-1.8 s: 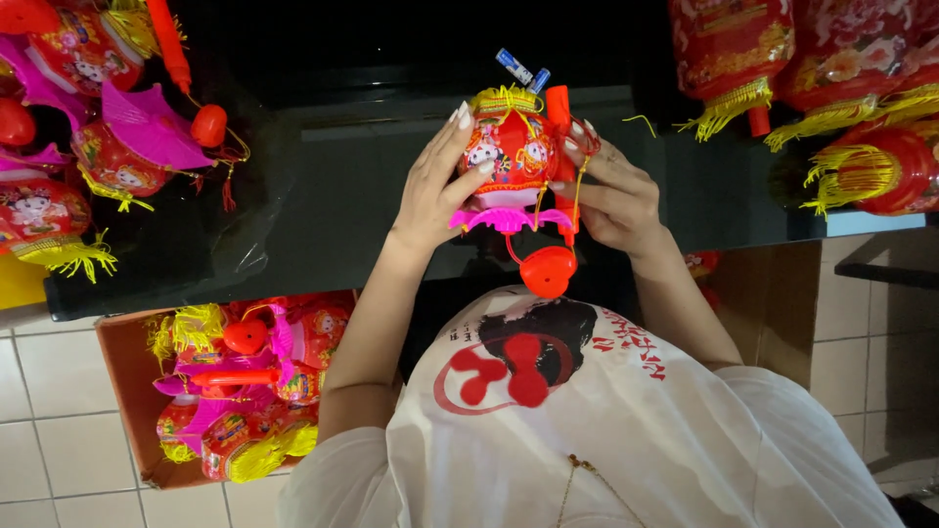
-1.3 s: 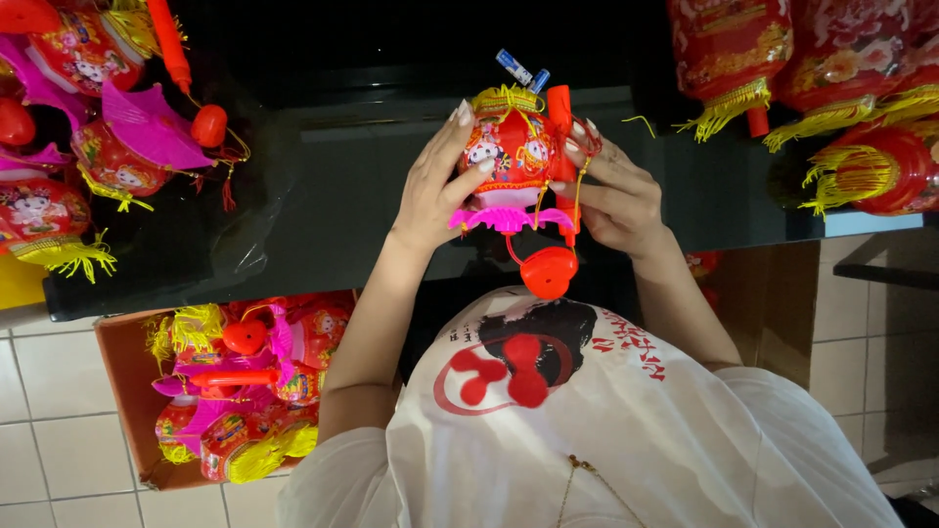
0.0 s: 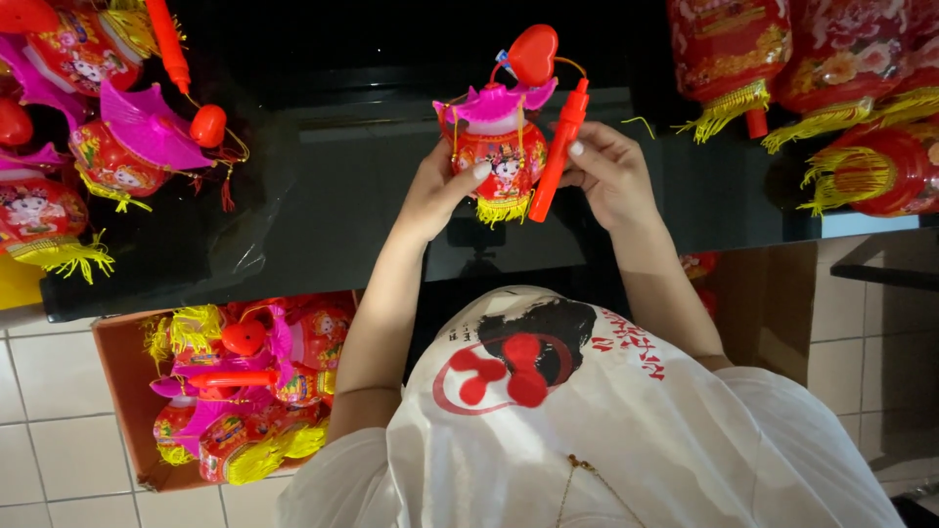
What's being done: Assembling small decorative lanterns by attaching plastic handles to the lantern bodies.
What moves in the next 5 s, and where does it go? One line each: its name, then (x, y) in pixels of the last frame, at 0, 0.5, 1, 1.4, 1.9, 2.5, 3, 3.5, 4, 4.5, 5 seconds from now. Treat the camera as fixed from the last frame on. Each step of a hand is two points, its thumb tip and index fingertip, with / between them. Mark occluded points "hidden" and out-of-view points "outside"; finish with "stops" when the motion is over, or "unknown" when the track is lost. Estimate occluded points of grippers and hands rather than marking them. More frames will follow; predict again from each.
small red lantern with pink roof and yellow tassel: (497, 155) (503, 156) (504, 163) (520, 194) (518, 232) (513, 227) (522, 207) (514, 203) (512, 191) (506, 199) (525, 209)
red plastic lantern handle stick: (559, 151) (560, 151) (559, 154) (560, 162) (554, 172) (558, 168) (559, 166) (554, 164) (553, 156) (553, 159) (571, 168)
left hand: (490, 170)/(488, 138) (492, 169)/(494, 146) (496, 168)/(496, 149) (495, 179)/(498, 160) (495, 188)/(499, 167) (500, 186)/(502, 165) (500, 178)/(499, 158) (499, 172)/(495, 157) (494, 170)/(488, 143) (495, 179)/(488, 146) (492, 231)/(509, 173)
right hand: (570, 146)/(562, 132) (571, 145)/(563, 132) (568, 150)/(560, 136) (568, 159)/(562, 142) (563, 168)/(556, 150) (566, 166)/(561, 149) (565, 162)/(560, 144) (561, 160)/(556, 141) (560, 155)/(556, 138) (560, 155)/(554, 140) (560, 192)/(570, 167)

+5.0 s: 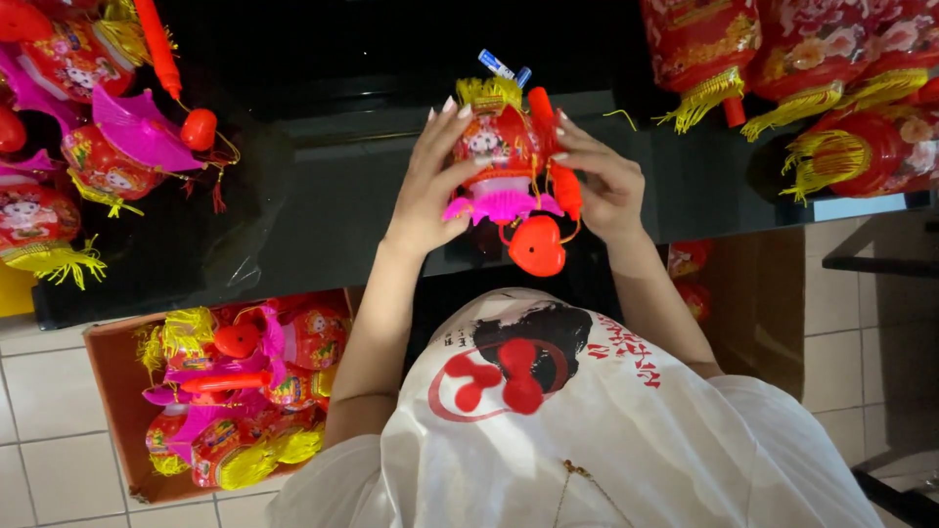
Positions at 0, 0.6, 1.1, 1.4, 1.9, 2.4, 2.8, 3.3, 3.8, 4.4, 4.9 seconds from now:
small red lantern with pink roof and yellow tassel: (497, 153) (443, 169) (468, 164) (489, 168) (384, 147) stops
red plastic lantern handle stick: (556, 154) (548, 153) (541, 146) (541, 149) (538, 150) (533, 153) (526, 151) (524, 152) (520, 150) (513, 144) (511, 149)
left hand: (479, 215)/(494, 158) (449, 171)/(420, 154) (483, 201)/(487, 183) (515, 228)/(519, 209) (515, 255)/(503, 214) (515, 137)/(518, 113) (508, 131)/(525, 108) (509, 134)/(524, 112) (505, 132)/(519, 113) (501, 125)/(509, 111) (501, 122)/(506, 111)
right hand: (546, 178)/(555, 152) (554, 147)/(538, 134) (546, 148)/(532, 144) (544, 149)/(531, 145) (542, 150)/(529, 148) (535, 152)/(527, 158) (528, 151)/(522, 169) (527, 149)/(524, 175) (525, 143)/(520, 171) (516, 143)/(512, 170) (513, 144)/(498, 152)

